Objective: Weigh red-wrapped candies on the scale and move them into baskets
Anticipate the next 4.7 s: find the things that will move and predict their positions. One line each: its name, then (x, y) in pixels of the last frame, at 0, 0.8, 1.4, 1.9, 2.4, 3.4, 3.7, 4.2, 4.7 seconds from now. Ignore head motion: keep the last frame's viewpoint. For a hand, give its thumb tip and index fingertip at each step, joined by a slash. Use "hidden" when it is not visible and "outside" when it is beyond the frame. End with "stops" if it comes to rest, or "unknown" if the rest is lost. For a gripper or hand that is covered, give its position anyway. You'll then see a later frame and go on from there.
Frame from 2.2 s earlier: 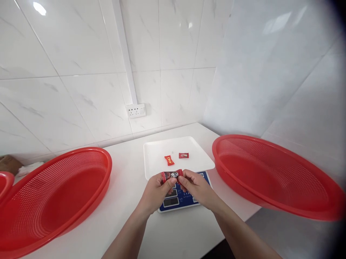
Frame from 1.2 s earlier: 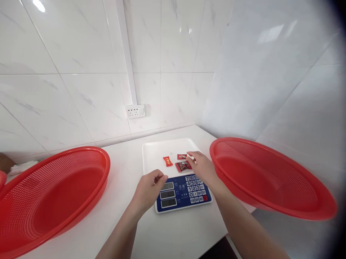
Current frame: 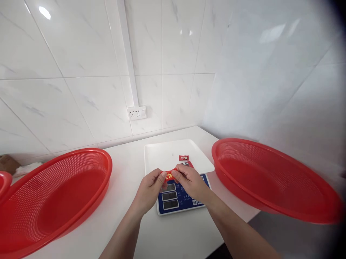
small orange-red candy: (169, 176) (177, 163) (173, 160) stops
long red and white snack packet: hidden hidden hidden hidden hidden (226, 151) (194, 160) (172, 171) (159, 160)
red floral candy packet: hidden hidden hidden hidden hidden (229, 137) (198, 139) (178, 155) (169, 154)
red candy packet with white logo: hidden hidden hidden hidden hidden hidden (209, 150) (189, 160) (189, 156)
left hand: (166, 171)/(165, 184) (167, 172)/(165, 176) (166, 176)/(161, 174) (166, 178)/(162, 175) unknown
right hand: (171, 170)/(178, 181) (179, 163)/(177, 158) (241, 171)/(239, 156) (257, 159)/(247, 155) (245, 184)/(231, 161) (238, 142)/(238, 140) (208, 144)/(210, 141) (186, 154)/(183, 149) (190, 148)/(190, 141)

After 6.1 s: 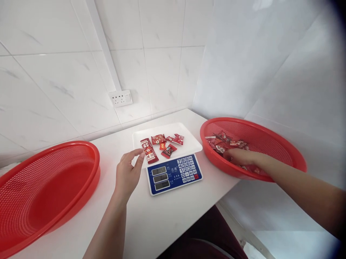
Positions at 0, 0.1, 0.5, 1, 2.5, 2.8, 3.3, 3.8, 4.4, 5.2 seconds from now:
small orange-red candy: (163, 145) (163, 145) (163, 145) (163, 145) (163, 145) (163, 145) (163, 145) (163, 145) (163, 145) (105, 156)
long red and white snack packet: (149, 150) (149, 150) (149, 150) (149, 150) (155, 148) (157, 141) (123, 141) (93, 191) stops
red floral candy packet: (158, 139) (158, 139) (158, 139) (158, 139) (158, 139) (158, 139) (158, 139) (160, 137) (107, 167) (107, 167)
red candy with white label: hidden hidden hidden hidden (255, 158) (247, 168) (221, 178) (208, 189) (204, 190) (206, 191)
left hand: (143, 154)/(143, 151) (142, 153)/(143, 150) (142, 153)/(142, 150) (142, 154)/(143, 151) (157, 151)/(151, 145) (153, 149)/(148, 138) (122, 149)/(115, 141) (160, 139)/(159, 133) (155, 145)/(154, 143) (113, 150)/(113, 151)

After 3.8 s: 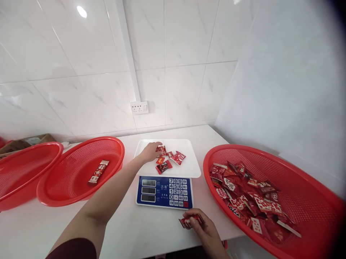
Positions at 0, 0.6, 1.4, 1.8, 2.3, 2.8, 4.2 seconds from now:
dark red candy packet: (164, 166) (164, 166) (164, 166) (165, 166) (135, 172) (98, 179) (98, 179)
small orange-red candy: (161, 160) (161, 160) (108, 155) (99, 169) stops
small red candy: (170, 154) (170, 154) (170, 154) (170, 154) (170, 154) (163, 153) hidden
red floral candy packet: (161, 150) (107, 164) stops
red candy packet with white logo: (178, 158) (178, 158) (178, 158) (178, 158) (178, 158) (178, 158) (106, 169)
red candy with white label: (189, 222) (188, 221) (188, 222) (188, 222) (187, 221) (187, 221) (187, 204)
left hand: (161, 151)/(162, 145) (149, 157)/(151, 155) (114, 152)/(115, 153) (162, 169)/(163, 166) (133, 155)/(134, 152) (159, 155)/(164, 153) (110, 165)/(109, 160)
right hand: (190, 216)/(185, 217) (186, 216)/(182, 217) (185, 217)/(181, 219) (185, 216)/(181, 217) (185, 215)/(181, 217) (185, 216)/(182, 217) (186, 200)/(182, 192)

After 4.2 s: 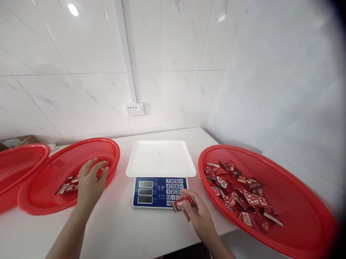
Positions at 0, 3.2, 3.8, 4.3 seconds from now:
red candy with white label: (184, 204) (165, 152) stops
red pouch with white lettering: hidden (253, 179) (160, 183) (142, 173)
red polka-dot candy: hidden (247, 160) (156, 172) (136, 165)
left hand: (105, 167)/(104, 162) (167, 214)/(167, 212) (158, 171)/(167, 176) (137, 163)/(146, 166)
right hand: (183, 198)/(180, 191) (243, 168)/(241, 159) (153, 190)/(153, 174) (162, 165)/(166, 158)

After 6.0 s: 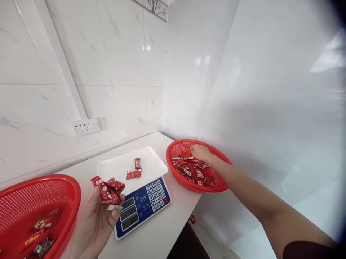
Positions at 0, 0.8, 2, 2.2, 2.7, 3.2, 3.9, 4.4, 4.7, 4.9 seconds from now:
red pouch with white lettering: (115, 191) (148, 195) (127, 217) (123, 219) (90, 200) (64, 206) (72, 197) (86, 195) (95, 196) (101, 197)
red polka-dot candy: (104, 189) (143, 199) (143, 235) (143, 240) (142, 194) (120, 175) stops
red and yellow snack packet: (186, 154) (148, 165) stops
left hand: (105, 189)/(113, 179) (140, 205)/(141, 188) (142, 244)/(138, 231) (137, 251)/(133, 234) (96, 202)/(88, 180) (77, 204)/(50, 183) (77, 202)/(56, 178) (87, 198)/(71, 178) (97, 193)/(84, 175) (101, 193)/(89, 176)
right hand: (189, 151)/(189, 153) (143, 206)/(139, 191) (148, 234)/(155, 236) (149, 231)/(158, 240) (144, 188)/(150, 198) (152, 214)/(153, 220) (155, 223)/(153, 224) (186, 174)/(182, 175) (194, 177)/(185, 172) (183, 172)/(180, 169)

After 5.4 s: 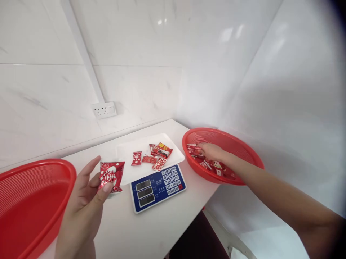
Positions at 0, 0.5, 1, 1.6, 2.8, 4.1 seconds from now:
red pouch with white lettering: (111, 176) (108, 180) (173, 225) (174, 224) (178, 219) (178, 216)
red and yellow snack packet: (163, 150) (163, 150) (163, 150) (163, 150) (167, 150) (156, 151)
small red candy with yellow lettering: hidden (150, 163) (140, 171) stops
left hand: (109, 180)/(97, 156) (104, 184)/(92, 159) (172, 238)/(180, 224) (154, 219)/(155, 213) (171, 155)/(166, 143) unknown
right hand: (197, 149)/(195, 149) (155, 156)/(150, 150) (173, 238)/(155, 214) (171, 229)/(160, 221) (178, 223)/(167, 222) (175, 217)/(167, 217)

